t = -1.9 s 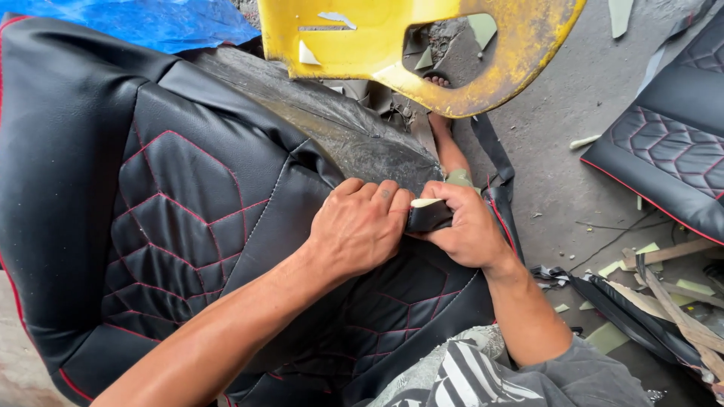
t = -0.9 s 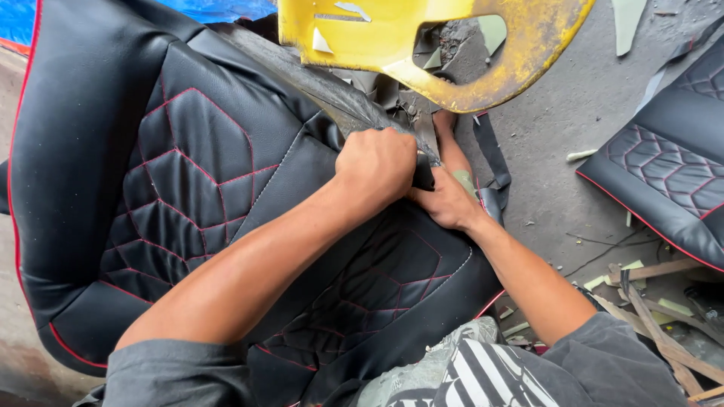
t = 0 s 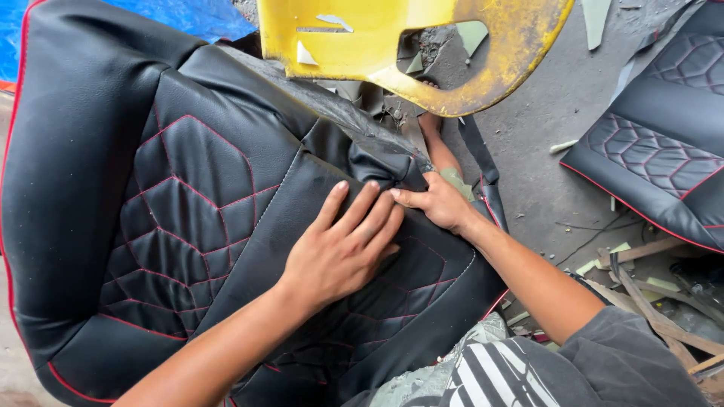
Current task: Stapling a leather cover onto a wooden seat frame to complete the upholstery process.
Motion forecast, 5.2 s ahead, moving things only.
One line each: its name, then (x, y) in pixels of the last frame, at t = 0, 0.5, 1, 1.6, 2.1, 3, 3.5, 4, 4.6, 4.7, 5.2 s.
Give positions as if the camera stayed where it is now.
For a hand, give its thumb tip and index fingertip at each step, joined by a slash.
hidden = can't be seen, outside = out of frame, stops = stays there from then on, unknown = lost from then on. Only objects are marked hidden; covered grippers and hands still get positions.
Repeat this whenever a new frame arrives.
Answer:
wooden seat with black red-stitched leather cover: (266, 237) (269, 246) (255, 269) (249, 297) (152, 378) outside outside (232, 404) (237, 375) (236, 368) (255, 372)
left hand: (403, 241)/(399, 201) (405, 215)/(382, 205) (407, 220)/(388, 200) (208, 383)/(223, 374) (181, 360)/(219, 348) outside outside (316, 406)/outside outside outside outside
right hand: (379, 189)/(390, 197) (404, 196)/(415, 196) (386, 208)/(392, 213) (377, 295)/(370, 270) outside outside outside outside/(298, 403) outside/(313, 405) outside/(314, 401) outside/(307, 403)

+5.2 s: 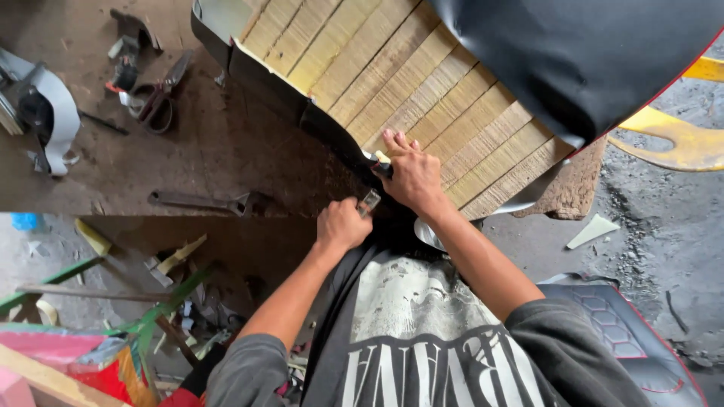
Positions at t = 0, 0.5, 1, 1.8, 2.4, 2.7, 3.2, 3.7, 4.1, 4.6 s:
wooden seat with black red-stitched leather cover: (464, 68) (466, 55) (466, 41) (463, 38) (455, 25) (459, 19) (463, 23) (455, 20) stops
metal staple gun: (369, 203) (368, 217) (327, 224) (334, 198) (271, 214) stops
left hand: (365, 205)/(356, 213) (370, 216)/(360, 224) (335, 230)/(329, 212) (342, 210)/(331, 198) (320, 151)/(332, 139) (326, 133)/(344, 122) (347, 141)/(354, 141) (347, 144)/(354, 144) (346, 143)/(358, 144) (346, 134)/(354, 129)
right hand: (375, 171)/(388, 147) (375, 171)/(386, 142) (371, 168)/(391, 142) (375, 158)/(395, 139) (359, 146)/(373, 143) (352, 161)/(366, 153) (360, 165)/(371, 155) (354, 161)/(367, 155) (349, 157)/(364, 153) (357, 148)/(368, 145)

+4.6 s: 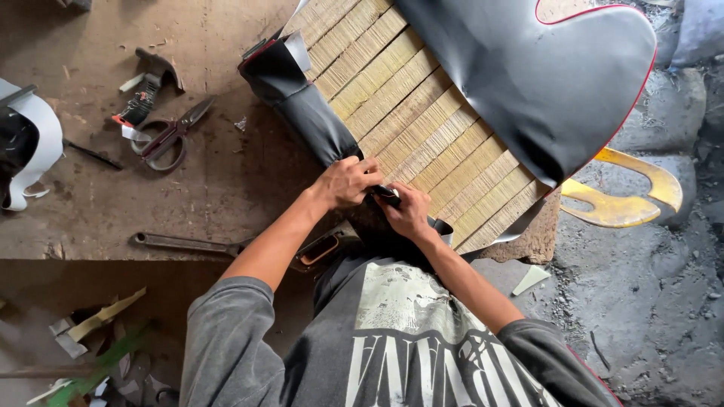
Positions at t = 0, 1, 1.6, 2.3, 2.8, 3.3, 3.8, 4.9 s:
wooden seat with black red-stitched leather cover: (452, 102) (455, 100) (458, 117) (460, 117) (453, 100) (449, 97) (448, 109) outside
metal staple gun: (320, 250) (343, 249) (366, 209) (358, 216) (344, 225) (330, 233) (330, 233) hidden
left hand: (365, 185)/(374, 181) (344, 269)/(333, 256) (358, 218)/(346, 224) (366, 228)/(352, 231) (364, 197)/(367, 197) (299, 194)/(284, 197) (310, 128)/(306, 138) outside
right hand: (376, 198)/(386, 196) (383, 182)/(396, 182) (389, 189)/(396, 184) (388, 187)/(397, 183) (396, 193)/(412, 169) (502, 241)/(501, 240) (471, 239)/(469, 240) outside

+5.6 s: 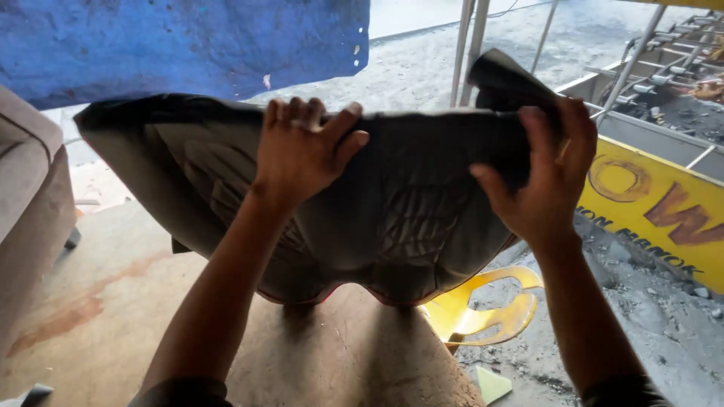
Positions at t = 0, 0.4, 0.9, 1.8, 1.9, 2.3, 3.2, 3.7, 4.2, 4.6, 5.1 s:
wooden seat with black red-stitched leather cover: (339, 198) (350, 188) (343, 186) (337, 183) (339, 182) (333, 182) (334, 182) (343, 199) (350, 229) (314, 247) (318, 306)
left hand: (366, 130)/(354, 103) (425, 132)/(422, 93) (472, 127)/(469, 79) (484, 96)/(458, 87) (485, 96)/(462, 90) (499, 115)/(496, 83) (513, 100)/(471, 100) (401, 229)/(388, 212) (313, 265)/(325, 245) (320, 302)/(352, 281) outside
right hand: (478, 164)/(530, 112) (457, 158)/(490, 95) (481, 122)/(494, 81) (494, 89)/(493, 91) (494, 89)/(495, 92) (509, 114)/(508, 91) (519, 109)/(510, 96) (541, 120)/(545, 123) (587, 222)/(585, 182) (426, 345)/(458, 305) outside/(346, 381)

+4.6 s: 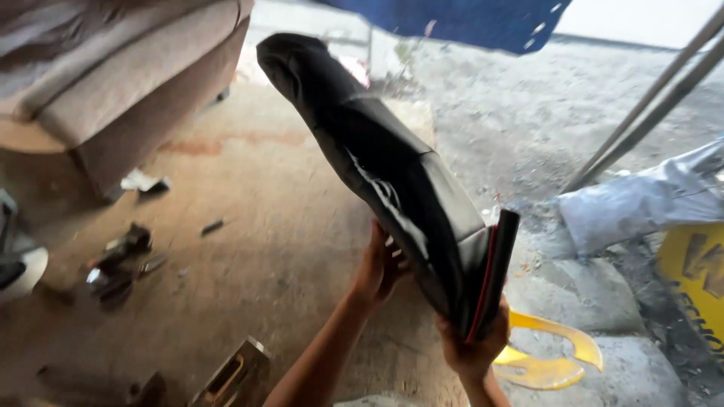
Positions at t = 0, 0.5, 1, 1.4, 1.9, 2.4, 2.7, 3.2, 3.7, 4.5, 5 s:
wooden seat with black red-stitched leather cover: (390, 187) (361, 241) (351, 249) (360, 249) (365, 249) (366, 253) (370, 257) (378, 260) (379, 262) (371, 259) (358, 246)
metal staple gun: (232, 375) (232, 375) (232, 375) (232, 375) (232, 375) (232, 375) (233, 366) (272, 387) (304, 362) (312, 382) (251, 372)
left hand: (372, 225)/(407, 228) (313, 335)/(307, 348) (299, 342)/(293, 312) (304, 344)/(319, 342) (312, 326)/(312, 331) (306, 330)/(304, 313) outside/(227, 368) outside/(273, 402) (305, 370)/(290, 381) (309, 390)/(296, 399) (260, 386)/(241, 387)
right hand: (441, 321)/(494, 306) (336, 337)/(355, 308) (316, 361)/(331, 362) (313, 369)/(332, 362) (313, 358)/(323, 352) (317, 351)/(324, 343) (320, 352)/(328, 339) (321, 352)/(329, 344) (322, 349)/(329, 340) (334, 363)/(336, 340) (328, 339)/(335, 323)

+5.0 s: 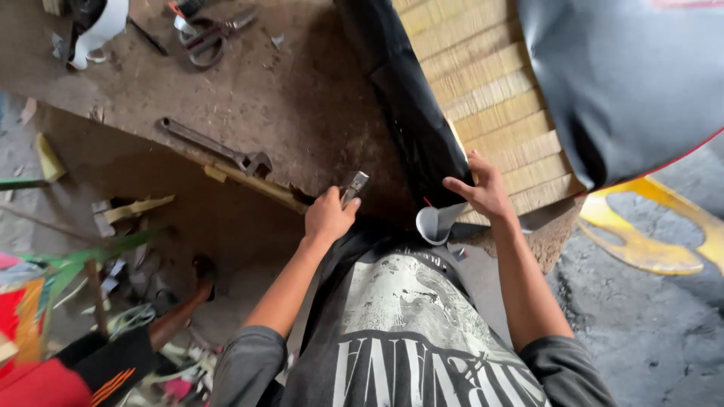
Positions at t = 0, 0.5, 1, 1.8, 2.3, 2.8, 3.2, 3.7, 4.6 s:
wooden seat with black red-stitched leather cover: (520, 68) (496, 49) (531, 34) outside outside outside outside outside outside
metal staple gun: (354, 188) (336, 158) (330, 162) stops
left hand: (361, 202)/(341, 193) (335, 177)/(332, 166) (300, 21)/outside unknown
right hand: (440, 178)/(450, 161) (386, 136)/(404, 80) (533, 180)/(557, 148) unknown

